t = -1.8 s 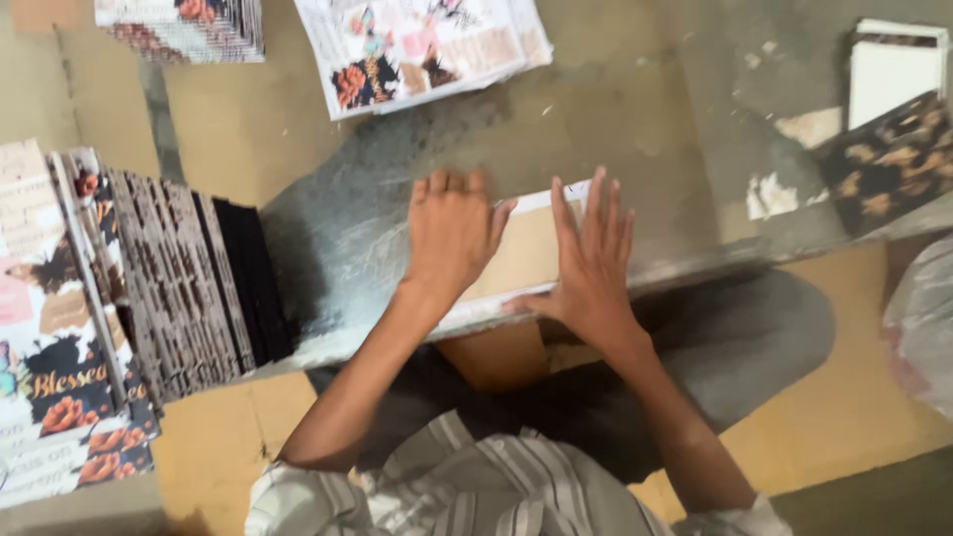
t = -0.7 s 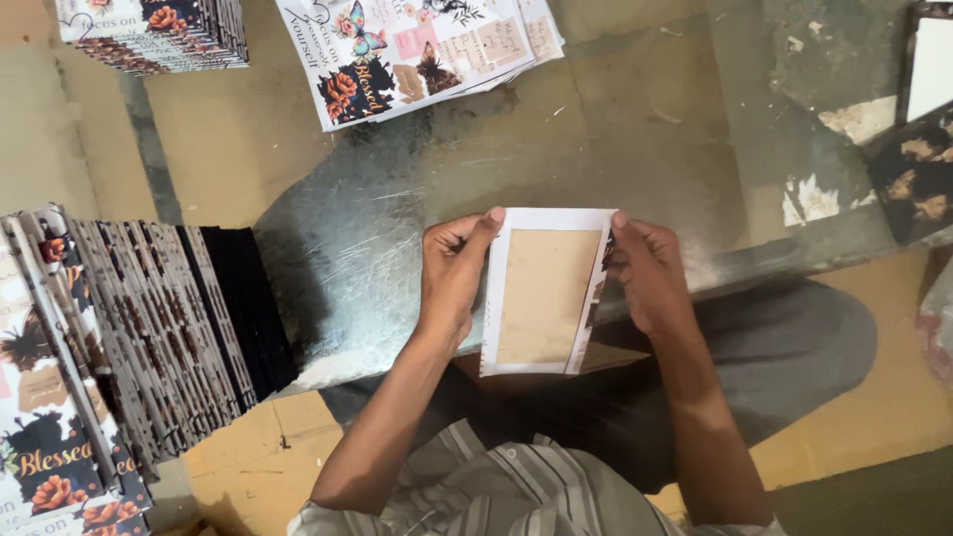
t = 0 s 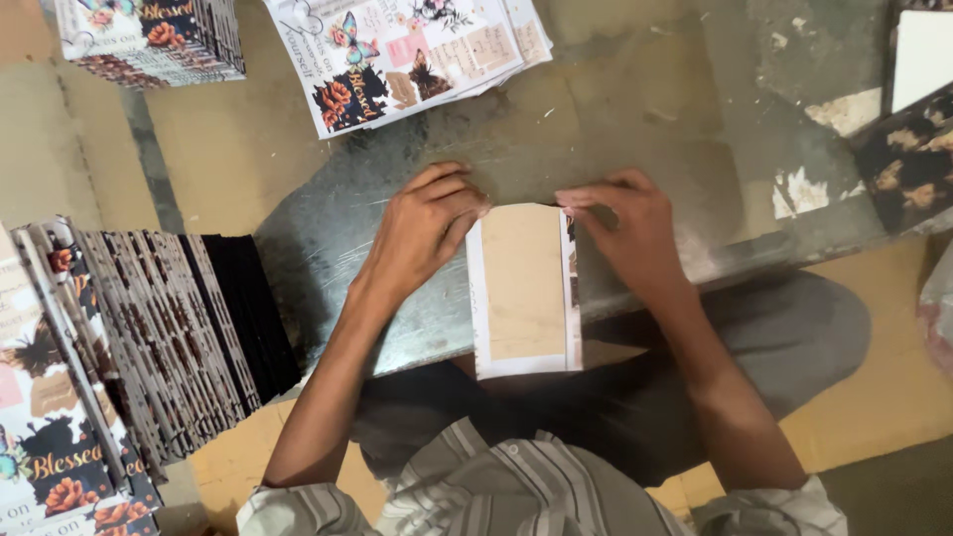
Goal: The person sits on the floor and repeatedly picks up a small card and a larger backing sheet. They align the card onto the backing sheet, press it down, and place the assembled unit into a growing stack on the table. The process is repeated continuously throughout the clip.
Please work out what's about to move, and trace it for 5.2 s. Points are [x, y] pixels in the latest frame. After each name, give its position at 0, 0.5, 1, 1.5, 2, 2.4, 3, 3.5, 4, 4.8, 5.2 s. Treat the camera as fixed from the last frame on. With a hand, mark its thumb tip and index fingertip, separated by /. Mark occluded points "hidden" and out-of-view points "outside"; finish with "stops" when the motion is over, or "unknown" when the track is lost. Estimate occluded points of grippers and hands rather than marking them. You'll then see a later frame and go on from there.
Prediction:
tan board with floral printed cover: [524, 286] [528, 304] [524, 289] [510, 298] [527, 281] [536, 260] [543, 250] [541, 213] [548, 272] [544, 286] [557, 279]
left hand: [483, 223]/[486, 196] [485, 267]/[505, 235] [531, 153]/[545, 125] [596, 162]/[630, 116] [548, 212]/[521, 190] [558, 209]/[541, 155] [552, 228]/[521, 182] [539, 179]/[504, 182] [507, 203]/[531, 218] [518, 216]/[531, 226] [529, 241]/[537, 216]
right hand: [572, 206]/[567, 190] [527, 281]/[523, 215] [527, 268]/[546, 226] [521, 273]/[627, 195] [531, 306]/[600, 184] [536, 294]/[612, 160] [539, 305]/[622, 161] [558, 258]/[657, 152] [618, 220]/[595, 220] [601, 225]/[587, 225] [605, 216]/[596, 207]

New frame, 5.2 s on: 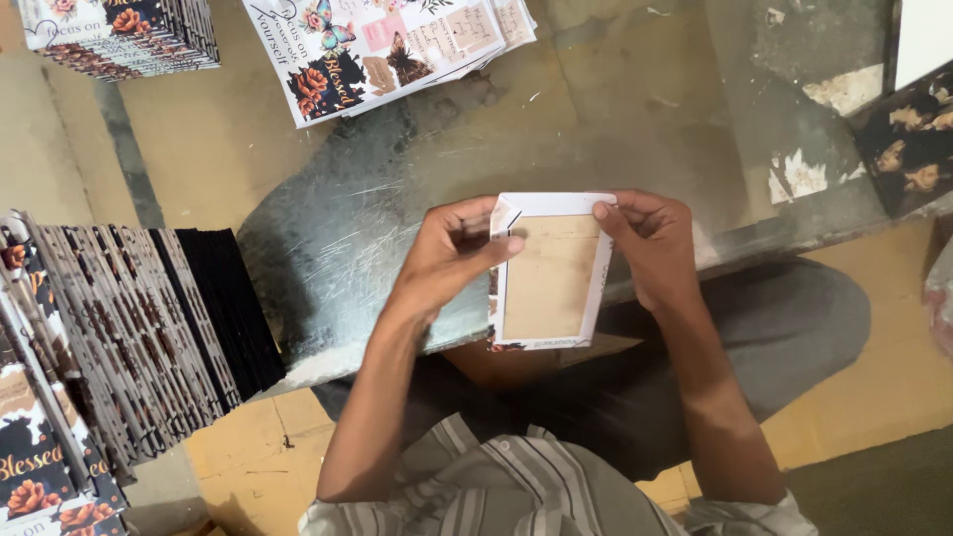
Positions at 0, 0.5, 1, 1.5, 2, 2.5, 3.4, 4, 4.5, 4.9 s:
tan board with floral printed cover: [549, 274] [528, 287] [524, 293] [529, 289] [495, 298] [436, 310] outside outside stops
tan board with floral printed cover: [380, 42] [380, 42] [380, 42] [380, 42] [380, 42] [380, 42] [380, 42] [308, 4] [286, 50] [432, 294]
left hand: [516, 237]/[524, 211] [487, 262]/[491, 197] [490, 273]/[511, 236] [556, 177]/[593, 146] [590, 193]/[616, 156] [434, 288]/[418, 269] [1, 496]/outside [435, 41]/[431, 39] [237, 120]/[245, 126] [408, 409]/[394, 411]
right hand: [595, 210]/[586, 200] [552, 232]/[552, 210] [535, 301]/[521, 232] [536, 290]/[552, 243] [507, 294]/[582, 209] [525, 297]/[583, 207] [543, 260]/[577, 191] [542, 260]/[574, 194] [554, 258]/[585, 191] [488, 297]/[527, 215]

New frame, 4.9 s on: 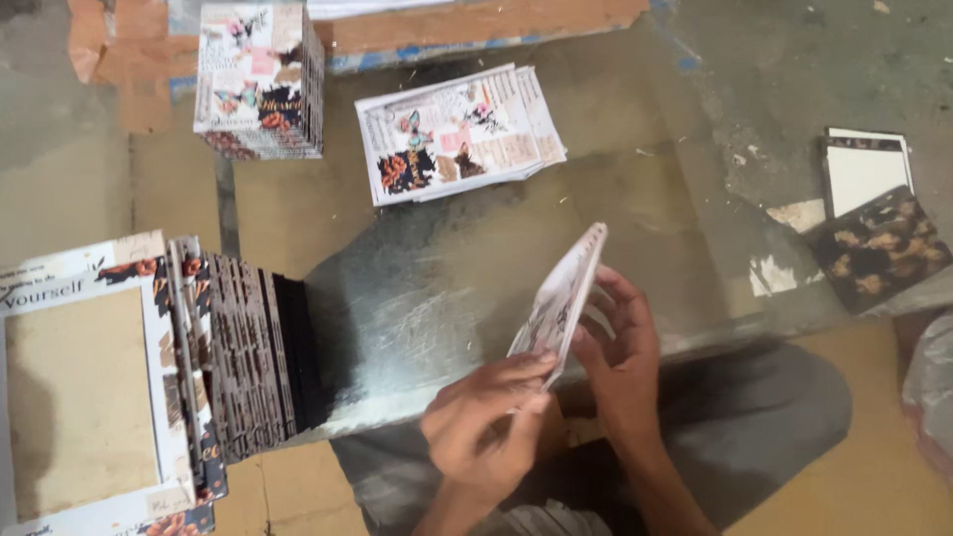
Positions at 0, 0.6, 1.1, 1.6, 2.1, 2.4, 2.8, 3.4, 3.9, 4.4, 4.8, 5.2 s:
tan board with floral printed cover: [555, 310] [543, 390] [521, 406] [545, 274] [591, 279] [586, 187] [505, 173] stops
tan board with floral printed cover: [570, 316] [534, 406] [506, 420] [388, 342] [446, 348] [360, 380] [450, 453] [532, 420] [537, 361] [521, 340] [514, 337] [503, 334]
left hand: [543, 388]/[535, 386] [562, 400]/[547, 361] [509, 403]/[495, 392] [403, 446]/[359, 374] [409, 402]/[433, 367] [328, 474]/[348, 454] [407, 495]/[418, 485] [447, 374]/[484, 302] [484, 343]/[508, 308] [482, 332]/[497, 287] [478, 339]/[495, 298] [486, 372]/[462, 305]
right hand: [573, 330]/[597, 276] [598, 361]/[597, 367] [577, 376]/[577, 382] [620, 294]/[608, 270] [690, 303]/[676, 260] [682, 234]/[693, 183] [562, 242]/[567, 226] [567, 410]/[573, 373] [561, 337]/[554, 312] [563, 319]/[543, 291] [520, 344]/[536, 281] [522, 360]/[535, 290]

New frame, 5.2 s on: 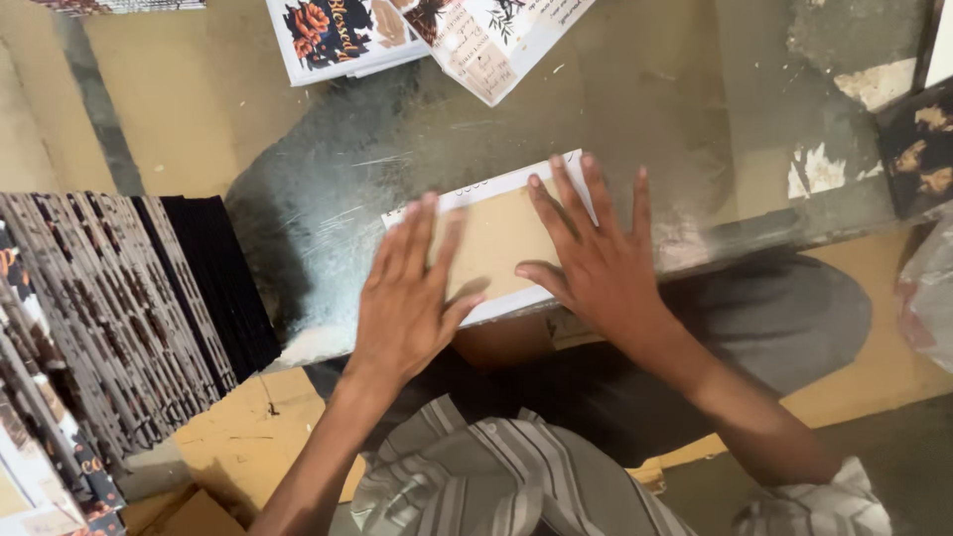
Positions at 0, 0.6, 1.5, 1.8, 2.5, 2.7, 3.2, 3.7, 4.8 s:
tan board with floral printed cover: [499, 246] [508, 227] [536, 245] [533, 240] [534, 237] [528, 230] [547, 276] [544, 279] [518, 303]
left hand: [479, 292]/[445, 213] [456, 227]/[444, 243] [479, 232]/[509, 189] [490, 240]/[508, 191] [451, 222]/[441, 183] [492, 196]/[462, 204] [500, 214]/[519, 230] [498, 200]/[518, 219] [505, 267]/[515, 216]
right hand: [522, 273]/[541, 186] [531, 269]/[628, 161] [558, 212]/[558, 176] [573, 218]/[554, 191] [541, 273]/[602, 160] [532, 292]/[605, 158] [602, 237]/[587, 222] [608, 213]/[586, 222] [566, 243]/[567, 226]

